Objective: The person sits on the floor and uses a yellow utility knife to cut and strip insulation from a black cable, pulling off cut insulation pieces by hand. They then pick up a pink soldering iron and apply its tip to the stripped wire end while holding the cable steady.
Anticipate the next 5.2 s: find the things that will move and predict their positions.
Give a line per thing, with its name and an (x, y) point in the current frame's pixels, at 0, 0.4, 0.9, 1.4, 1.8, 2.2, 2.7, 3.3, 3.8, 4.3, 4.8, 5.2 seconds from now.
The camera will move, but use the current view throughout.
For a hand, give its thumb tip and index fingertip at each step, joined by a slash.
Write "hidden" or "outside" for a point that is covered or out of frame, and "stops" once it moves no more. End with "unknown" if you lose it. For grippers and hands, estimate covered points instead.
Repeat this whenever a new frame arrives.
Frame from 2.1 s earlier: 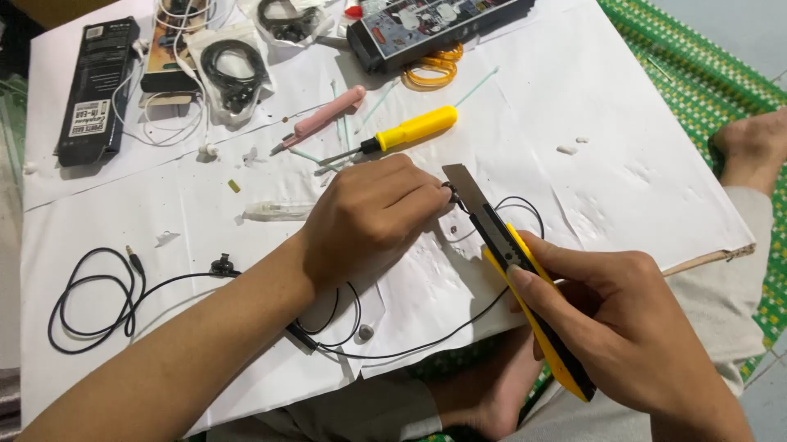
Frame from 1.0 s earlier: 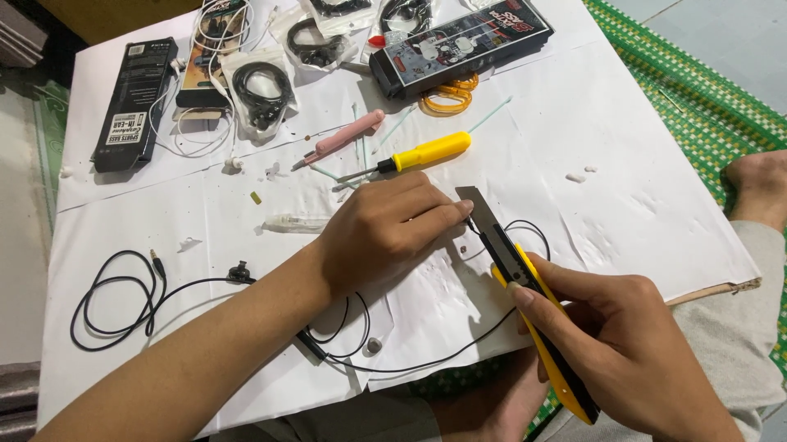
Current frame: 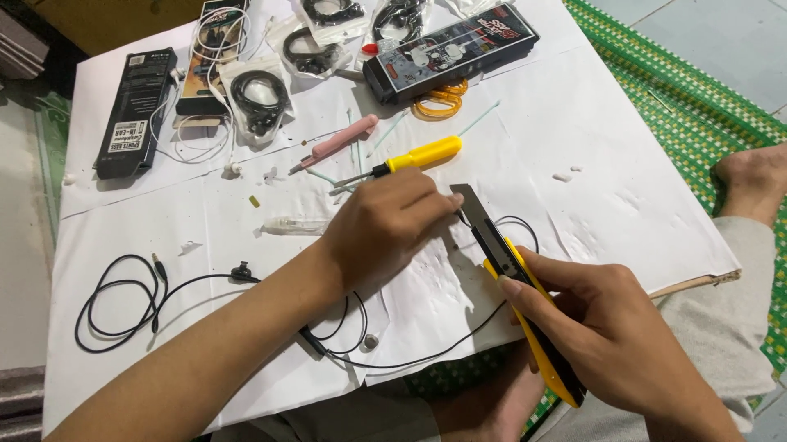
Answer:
left hand: (453, 207)/(451, 207) (443, 209)/(450, 200) (459, 223)/(453, 224) (449, 215)/(450, 213) (452, 220)/(455, 215) (446, 211)/(446, 209) (444, 210)/(447, 204) (461, 232)/(459, 226) (441, 212)/(448, 204) (450, 207)/(451, 207) (451, 205)/(458, 202) (454, 211)/(467, 189)
right hand: (512, 292)/(496, 271) (512, 291)/(495, 273) (513, 288)/(498, 272) (512, 288)/(495, 276) (511, 285)/(495, 278) (515, 284)/(497, 277) (514, 279)/(498, 274) (514, 281)/(496, 278) (514, 280)/(496, 273) (515, 274)/(495, 276) (511, 269)/(493, 265) (512, 279)/(494, 265)

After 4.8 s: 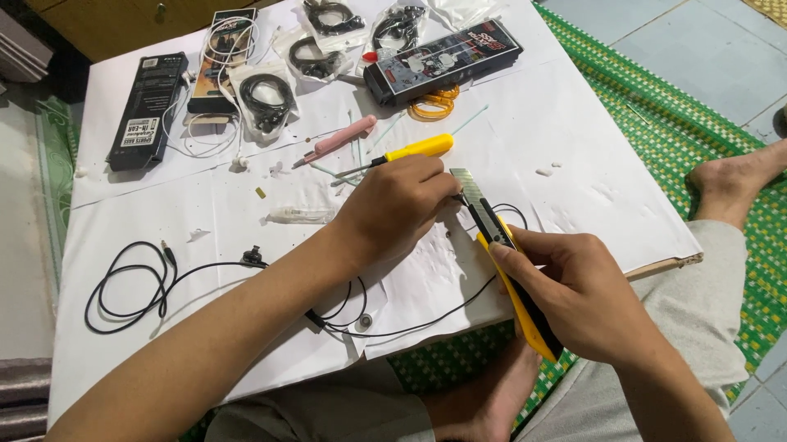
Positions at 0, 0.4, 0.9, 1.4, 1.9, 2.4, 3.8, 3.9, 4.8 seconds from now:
yellow and black utility knife: (505, 262) (507, 263) (533, 251) (556, 201) (489, 145) (485, 148) (471, 156) stops
left hand: (443, 197)/(450, 194) (446, 201)/(458, 179) (454, 214)/(448, 179) (457, 204)/(446, 187) (457, 201)/(445, 189) (445, 187)/(439, 192) (434, 173)/(419, 204) (436, 173)/(422, 202) (442, 178)/(426, 199)
right hand: (499, 254)/(483, 253) (500, 263)/(483, 253) (530, 261)/(521, 221) (535, 227)/(537, 195) (464, 188)/(469, 191) (465, 191)/(454, 185) (455, 202)/(451, 180) stops

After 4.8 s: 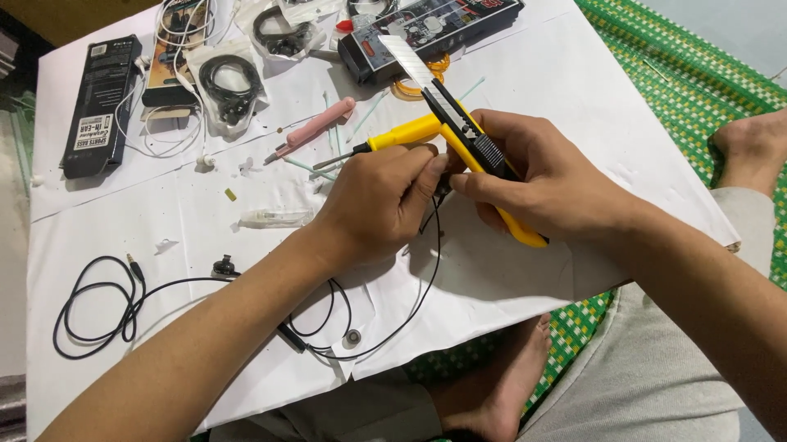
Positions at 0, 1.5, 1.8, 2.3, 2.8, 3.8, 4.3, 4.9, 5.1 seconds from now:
yellow and black utility knife: (467, 141) (492, 206) (469, 218) (460, 235) (461, 242) stops
left hand: (438, 165)/(421, 190) (422, 133)/(411, 180) (422, 141)/(416, 173) (414, 134)/(412, 172) (412, 130)/(408, 172) (411, 128)/(404, 171) (414, 129)/(398, 164) (427, 154)/(422, 167) (421, 144)/(413, 163)
right hand: (461, 188)/(448, 164) (489, 194)/(460, 158) (455, 223)/(461, 125) (450, 241)/(449, 138) (453, 241)/(447, 143) (457, 240)/(449, 143) (454, 239)/(445, 146) (454, 235)/(446, 146) (451, 232)/(440, 146)

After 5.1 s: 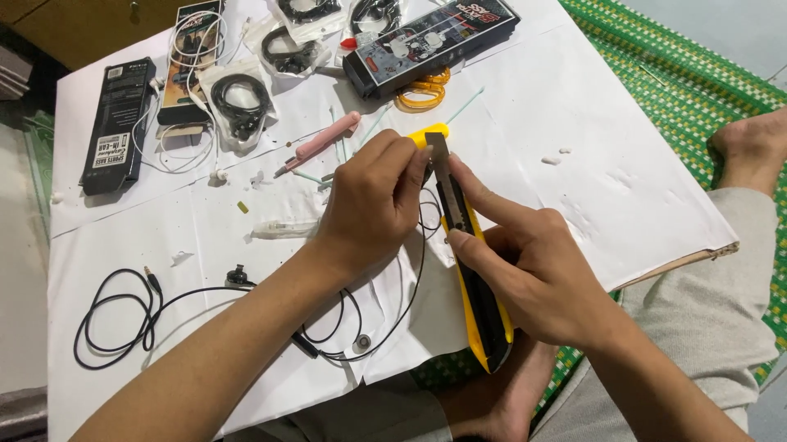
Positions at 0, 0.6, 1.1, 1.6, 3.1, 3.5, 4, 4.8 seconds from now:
yellow and black utility knife: (469, 250) (468, 244) (482, 237) (481, 248) (475, 241) (461, 248) (466, 238) (453, 250)
left hand: (424, 154)/(417, 173) (419, 147)/(408, 174) (410, 143)/(400, 184) (405, 138)/(397, 177) (407, 142)/(405, 172) (412, 146)/(405, 179) (410, 150)/(407, 188) (421, 157)/(405, 199)
right hand: (455, 239)/(443, 156) (459, 237)/(448, 153) (476, 220)/(443, 199) (476, 239)/(450, 187) (472, 227)/(446, 196) (453, 247)/(434, 210) (462, 233)/(451, 210) (446, 239)/(434, 261)

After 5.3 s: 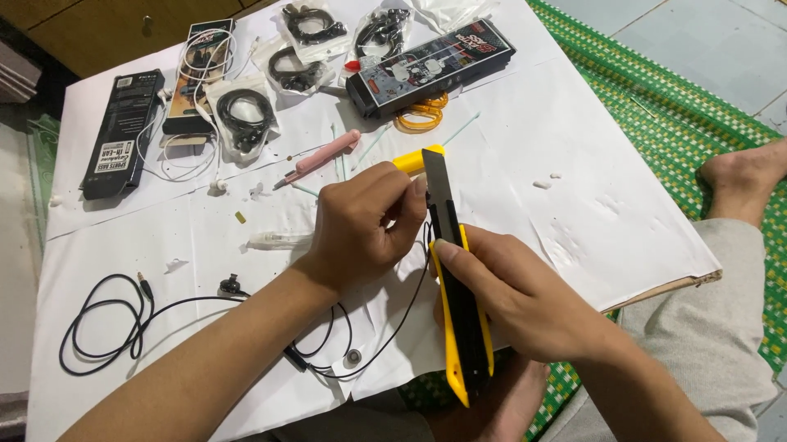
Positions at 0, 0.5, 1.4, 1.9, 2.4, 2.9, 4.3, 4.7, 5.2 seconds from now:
left hand: (421, 184)/(406, 211) (413, 176)/(404, 199) (412, 168)/(405, 191) (412, 171)/(405, 190) (401, 164)/(400, 185) (408, 167)/(401, 188) (401, 160)/(399, 179) (401, 162)/(397, 186) (397, 161)/(392, 192)
right hand: (444, 247)/(444, 286) (436, 243)/(441, 282) (434, 246)/(439, 280) (432, 277)/(431, 275) (434, 260)/(432, 284) (433, 253)/(431, 274) (433, 260)/(431, 283) (430, 264)/(428, 285) (429, 257)/(427, 279)

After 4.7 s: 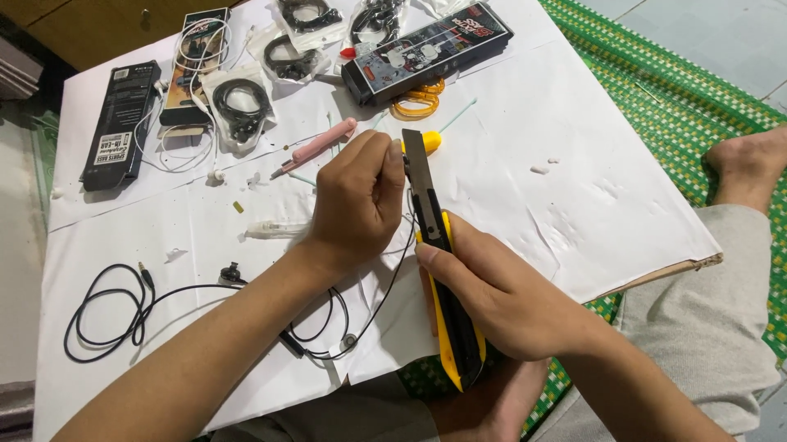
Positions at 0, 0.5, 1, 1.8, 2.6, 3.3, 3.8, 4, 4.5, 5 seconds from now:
black earphone cable: (303, 351) (301, 352) (300, 351) (292, 355) (287, 344) (289, 344) (286, 348) (288, 345) (286, 345) (293, 345)
left hand: (396, 149)/(392, 174) (391, 149)/(387, 180) (382, 139)/(384, 173) (380, 133)/(380, 170) (382, 141)/(377, 169) (387, 160)/(387, 173) (381, 156)/(381, 180) (388, 157)/(382, 179) (394, 167)/(387, 182) (385, 165)/(379, 188)
right hand: (425, 252)/(424, 274) (424, 245)/(423, 267) (427, 246)/(420, 251) (441, 253)/(418, 248) (431, 265)/(414, 228) (431, 256)/(409, 238) (438, 256)/(410, 255) (438, 257)/(414, 259) (430, 267)/(411, 261) (416, 269)/(420, 270)

